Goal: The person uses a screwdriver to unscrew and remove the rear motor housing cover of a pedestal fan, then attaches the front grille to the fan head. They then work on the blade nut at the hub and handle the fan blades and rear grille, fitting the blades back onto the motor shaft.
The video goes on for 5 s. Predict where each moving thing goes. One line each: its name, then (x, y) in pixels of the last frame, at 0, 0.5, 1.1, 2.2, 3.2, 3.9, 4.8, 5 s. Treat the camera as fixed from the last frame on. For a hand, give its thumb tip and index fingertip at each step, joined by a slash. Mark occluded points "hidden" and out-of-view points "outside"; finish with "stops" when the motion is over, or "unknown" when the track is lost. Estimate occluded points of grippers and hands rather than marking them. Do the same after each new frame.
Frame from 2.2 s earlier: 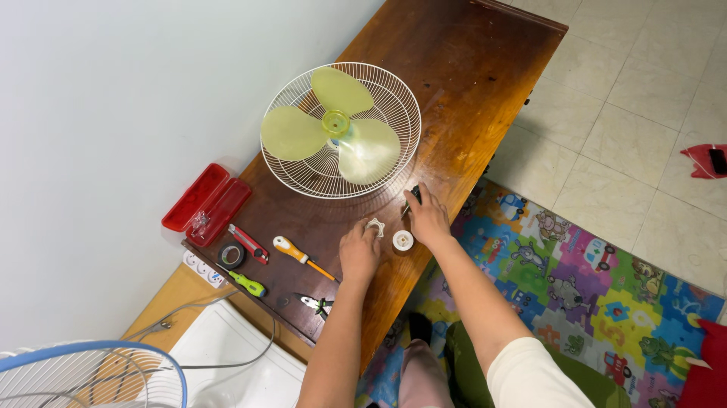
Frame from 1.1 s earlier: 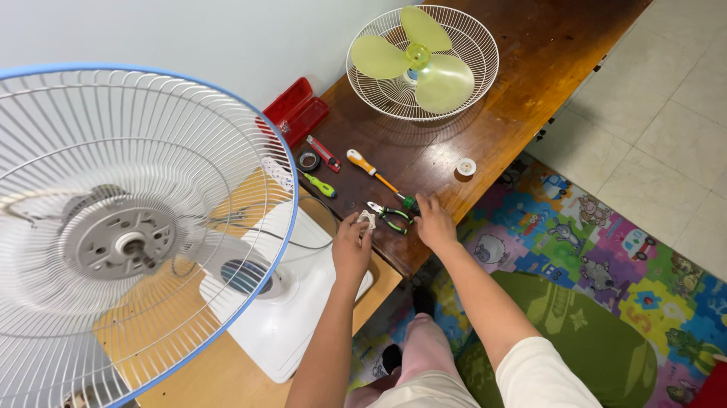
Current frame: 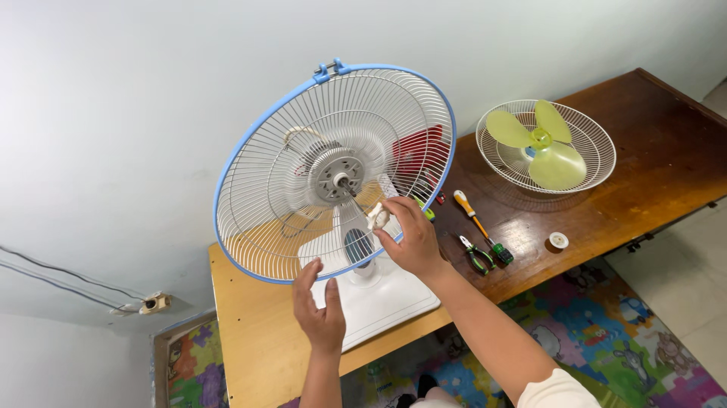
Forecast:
white lobed lock nut: (378, 215) (343, 193) (339, 183) (344, 183) (342, 183) (343, 183) (338, 184) (336, 184)
left hand: (331, 280)/(317, 264) (283, 276)/(267, 271) (317, 242)/(310, 228) (349, 217)/(332, 188) (348, 210)/(329, 184) (352, 215)/(328, 191) stops
right hand: (377, 232)/(385, 203) (343, 210)/(350, 182) (338, 198)/(344, 171) (349, 205)/(355, 180) (353, 203)/(352, 173) (359, 206)/(360, 176) (354, 202)/(351, 166) (351, 206)/(343, 173)

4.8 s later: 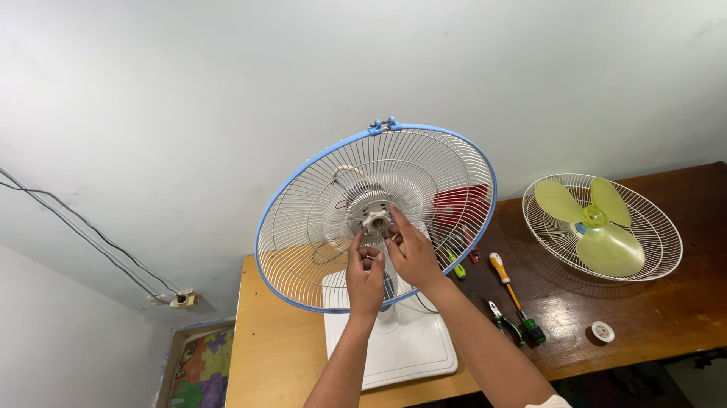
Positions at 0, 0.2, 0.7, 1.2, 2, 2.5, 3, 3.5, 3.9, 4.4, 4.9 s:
left hand: (381, 256)/(362, 232) (382, 257)/(363, 230) (383, 255)/(361, 230) (380, 254)/(359, 229) (378, 251)/(371, 219) (317, 250)/(302, 243) (278, 232)/(268, 219) (272, 228)/(271, 219) stops
right hand: (389, 244)/(393, 208) (386, 247)/(384, 213) (387, 245)/(386, 215) (388, 242)/(386, 209) (382, 254)/(390, 220) (380, 238)/(382, 212) (373, 239)/(392, 214) (372, 237)/(395, 225) (373, 237)/(390, 221) (367, 229)/(393, 221) (371, 227)/(397, 225)

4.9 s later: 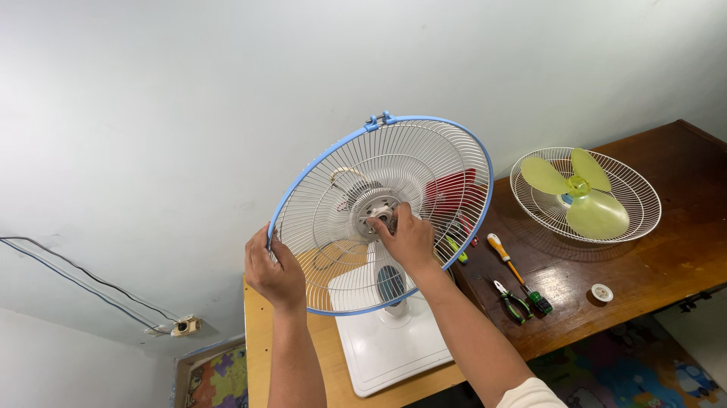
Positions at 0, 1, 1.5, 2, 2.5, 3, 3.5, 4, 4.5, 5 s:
right hand: (369, 223)/(394, 218) (375, 233)/(389, 209) (372, 232)/(397, 219) (368, 229)/(394, 215) (369, 229)/(392, 211) (374, 234)/(390, 211) (380, 234)/(383, 208) (373, 228)/(387, 208) stops

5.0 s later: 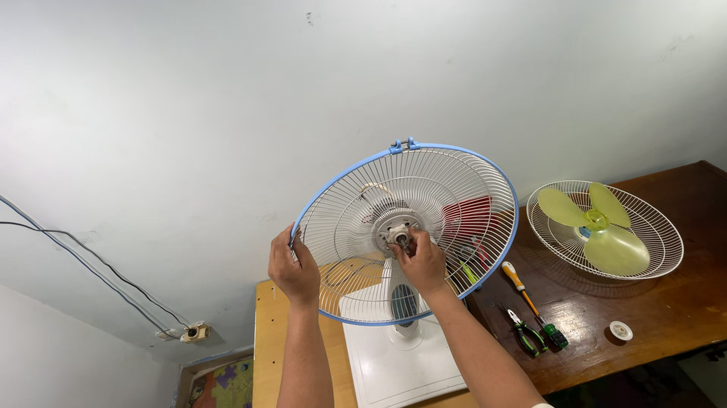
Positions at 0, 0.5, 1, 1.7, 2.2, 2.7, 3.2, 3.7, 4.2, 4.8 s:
left hand: (294, 238)/(292, 227) (294, 240)/(294, 230) (293, 243)/(290, 231) (296, 245)/(295, 232) (298, 245)/(298, 233) (296, 240)/(295, 234) (296, 259)/(281, 241) (349, 329)/(347, 328) (354, 319)/(355, 322) (328, 309)/(298, 299)
right hand: (388, 244)/(411, 230) (384, 242)/(412, 235) (384, 241)/(410, 241) (399, 250)/(399, 231) (401, 252)/(400, 229) (398, 251)/(404, 232) (413, 268)/(421, 245) (429, 318)/(433, 326) (419, 308)/(419, 314) (462, 285)/(473, 280)

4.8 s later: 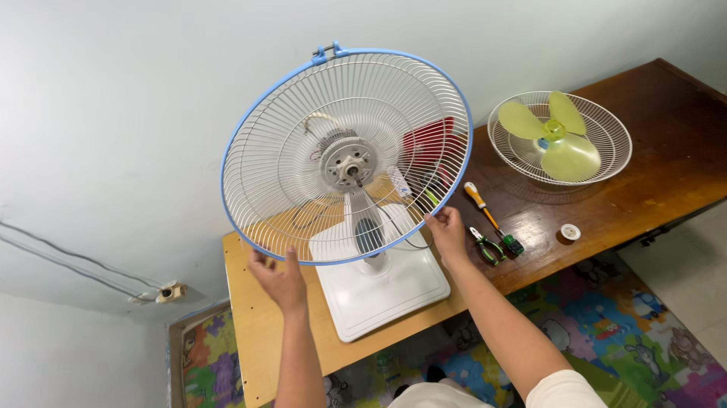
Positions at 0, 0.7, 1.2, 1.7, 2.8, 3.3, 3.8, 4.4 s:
white fan with blue-rimmed grille: (348, 162) (348, 162) (348, 157) (541, 129) stops
yellow-green fan blades: (553, 129) (553, 129) (553, 129) (553, 129) (553, 129) (557, 139) (555, 135) (528, 118)
left hand: (291, 245)/(258, 239) (278, 109)/(260, 79) (268, 93)/(269, 85) (271, 97)/(259, 72) (548, 188)/(547, 178) (562, 166)/(542, 159) (568, 157)/(567, 155) (535, 160)/(533, 153)
right hand: (421, 206)/(432, 199) (421, 82)/(439, 47) (421, 57)/(422, 56) (425, 78)/(433, 54) (597, 181)/(601, 179) (604, 179)/(614, 169) (604, 187)/(608, 178) (596, 170)/(593, 162)

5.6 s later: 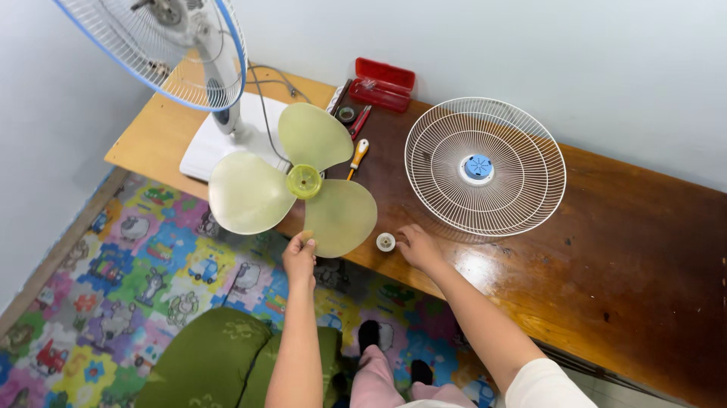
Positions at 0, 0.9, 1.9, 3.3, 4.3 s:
yellow-green fan blades: (303, 181) (244, 249) (97, 217) (72, 184) (113, 149)
round white blade cap: (385, 241) (364, 250) (229, 177) (151, 153) (173, 121)
left hand: (314, 232)/(314, 222) (275, 289)/(268, 279) (167, 251)/(157, 243) (133, 226)/(126, 217) (150, 195)/(144, 184)
right hand: (390, 239)/(392, 225) (355, 253)/(353, 231) (226, 187)/(217, 170) (151, 166)/(142, 149) (165, 138)/(173, 123)

